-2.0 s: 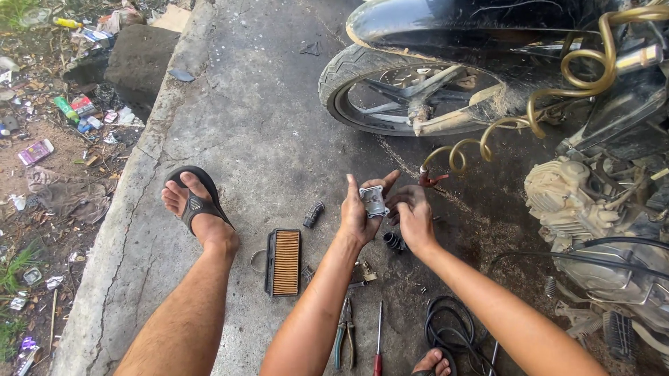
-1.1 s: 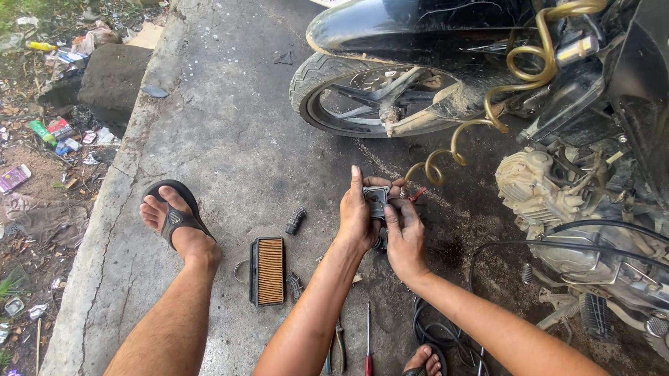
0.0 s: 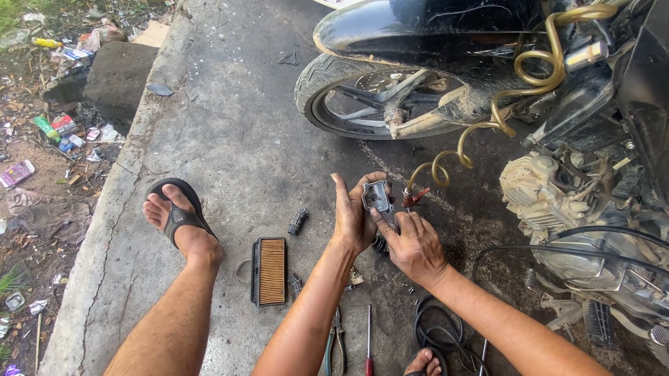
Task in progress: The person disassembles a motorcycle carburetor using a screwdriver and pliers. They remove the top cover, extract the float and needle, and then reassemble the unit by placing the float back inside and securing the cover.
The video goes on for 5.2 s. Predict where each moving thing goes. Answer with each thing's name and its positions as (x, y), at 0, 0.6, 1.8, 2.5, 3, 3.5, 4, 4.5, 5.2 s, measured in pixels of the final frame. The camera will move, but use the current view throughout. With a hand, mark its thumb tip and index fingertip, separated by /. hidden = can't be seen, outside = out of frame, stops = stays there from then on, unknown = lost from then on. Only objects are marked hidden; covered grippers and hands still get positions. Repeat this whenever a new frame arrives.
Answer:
silver carburetor float bowl cover: (376, 196) (382, 207) (394, 197) (434, 183) (497, 257) (502, 261) (516, 271) (489, 259) (502, 255)
carburetor body with intake pipe: (354, 277) (354, 277) (354, 277) (340, 269) (355, 242) (420, 231) (446, 240) (450, 242) (461, 248)
left hand: (330, 174)/(383, 177) (336, 185)/(390, 185) (397, 230)/(393, 176) (337, 280)/(337, 252) (351, 245)/(351, 235) (407, 205)/(435, 219) (413, 211)/(448, 215) (408, 215)/(445, 224) (418, 219)/(455, 232)
right hand: (393, 231)/(376, 208) (394, 210)/(384, 180) (407, 202)/(405, 190) (451, 189)/(440, 173) (523, 272)/(503, 244) (512, 280)/(501, 244) (528, 293)/(513, 244) (478, 287)/(489, 242) (497, 279)/(505, 236)

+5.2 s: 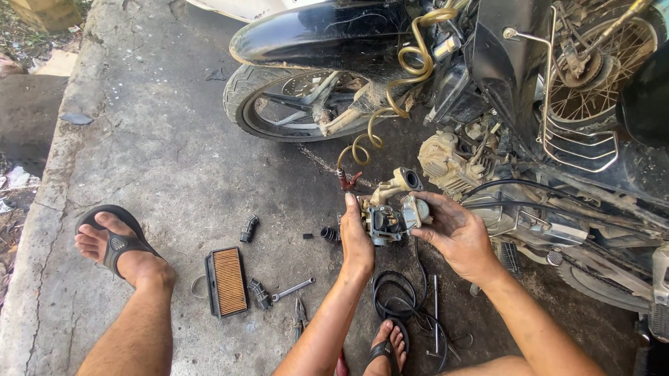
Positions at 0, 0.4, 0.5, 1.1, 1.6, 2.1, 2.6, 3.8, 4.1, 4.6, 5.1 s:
silver carburetor float bowl cover: (415, 212) (421, 209) (422, 211) (412, 220) (392, 224) (387, 217) (383, 198) (301, 226) (304, 226) stops
carburetor body with intake pipe: (386, 215) (386, 215) (387, 215) (389, 216) (389, 212) (389, 208) (391, 183) (304, 217) stops
left hand: (345, 197)/(381, 204) (347, 197)/(383, 202) (346, 197)/(383, 203) (351, 203)/(382, 211) (353, 203)/(384, 209) (351, 195)/(385, 198) (377, 182)/(382, 184) (298, 214)/(306, 216) (304, 214)/(309, 217) (306, 214)/(308, 215) (309, 215)/(307, 213)
right hand: (414, 233)/(415, 196) (426, 228)/(427, 193) (430, 227)/(429, 192) (407, 241)/(406, 204) (398, 245)/(396, 207) (389, 242)/(391, 202) (376, 217)/(383, 184) (348, 267)/(343, 260) (335, 244)/(339, 235) (329, 242)/(334, 238) (329, 243)/(335, 239)

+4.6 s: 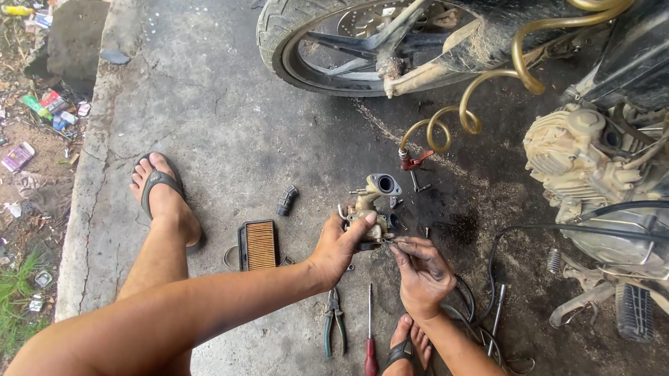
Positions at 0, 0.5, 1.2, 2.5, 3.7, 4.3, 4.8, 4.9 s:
silver carburetor float bowl cover: (368, 227) (372, 228) (360, 223) (373, 246) (370, 257) (376, 263) stops
carburetor body with intake pipe: (369, 212) (372, 213) (360, 208) (376, 234) (377, 246) (383, 253) stops
small metal screw: hidden hidden (428, 266) (396, 248) (399, 256) hidden hidden hidden
left hand: (370, 215)/(371, 210) (375, 218)/(371, 206) (361, 209)/(363, 201) (377, 241)/(376, 228) (379, 256)/(375, 241) (388, 273)/(386, 248) (393, 283)/(389, 256) (391, 282)/(388, 257)
right hand: (395, 250)/(403, 247) (395, 251)/(404, 249) (428, 264)/(429, 259) (405, 253)/(404, 244) (405, 260)/(403, 249) (397, 269)/(384, 255) (391, 267)/(377, 254) (390, 267)/(377, 255)

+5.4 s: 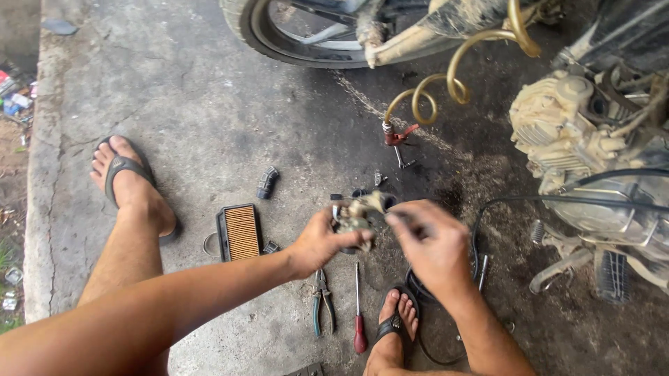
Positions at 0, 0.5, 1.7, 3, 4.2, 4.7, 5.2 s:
silver carburetor float bowl cover: (355, 227) (343, 212) (344, 213) (350, 204) (345, 215) (376, 235) (380, 250)
carburetor body with intake pipe: (359, 216) (347, 200) (346, 199) (348, 191) (348, 200) (376, 217) (382, 231)
red-handled screwdriver: (359, 310) (359, 310) (359, 310) (359, 310) (369, 311) outside (485, 281)
small metal screw: hidden hidden (408, 251) (342, 230) hidden hidden hidden
left hand: (370, 240)/(359, 211) (350, 207)/(348, 190) (348, 204)/(346, 190) (358, 203)/(343, 185) (348, 202)/(357, 196) (381, 221)/(383, 218) (387, 237)/(392, 229)
right hand: (384, 225)/(385, 215) (407, 257)/(407, 246) (409, 252)/(411, 241) (347, 232)/(351, 223) (374, 302)/(362, 295) (620, 281)/(599, 256) (447, 293)/(442, 274)

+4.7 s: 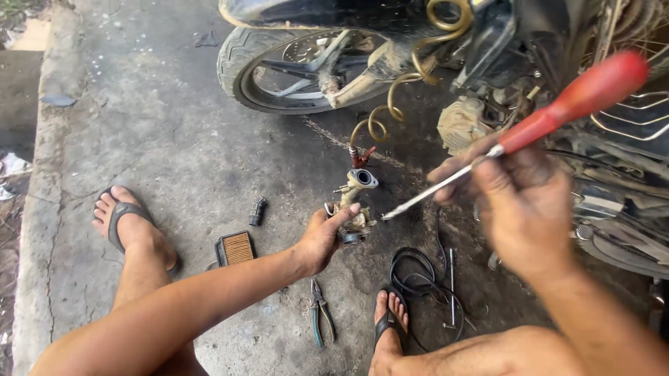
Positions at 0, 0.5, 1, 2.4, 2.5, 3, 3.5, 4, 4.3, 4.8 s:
carburetor body with intake pipe: (352, 207) (359, 216) (361, 215) stops
red-handled screwdriver: (517, 138) (422, 212) (418, 208) (397, 210) (395, 205) (390, 201) (394, 207) (396, 214) (397, 215) (426, 188)
left hand: (357, 207)/(358, 209) (362, 216)/(366, 216) (363, 217)/(369, 218) (360, 219)/(366, 218) (362, 217)/(369, 221) (363, 217)/(369, 216) (363, 215)/(374, 215) (363, 216)/(368, 214) stops
right hand: (467, 170)/(455, 160) (402, 224)/(398, 215) (395, 221)/(389, 217) (372, 230)/(371, 222) (372, 229)/(371, 222) (371, 231)/(370, 221) (373, 232)/(370, 219) (371, 231)/(373, 222) (372, 231)/(373, 219) (403, 205)/(399, 200)

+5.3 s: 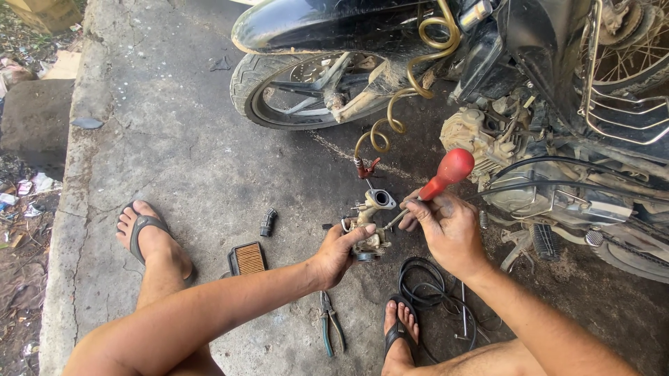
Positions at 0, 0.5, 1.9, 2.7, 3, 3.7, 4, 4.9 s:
carburetor body with intake pipe: (368, 223) (368, 223) (368, 222) (368, 222) (367, 223) (368, 223) (365, 221) (360, 212)
left hand: (371, 227)/(373, 227) (371, 227)/(372, 226) (371, 227)/(375, 225) (370, 227)/(373, 226) (370, 226)/(371, 223) (370, 226)/(371, 222) (369, 225)/(370, 222) (362, 216)/(363, 214)
right hand: (411, 204)/(410, 204) (405, 211)/(410, 208) stops

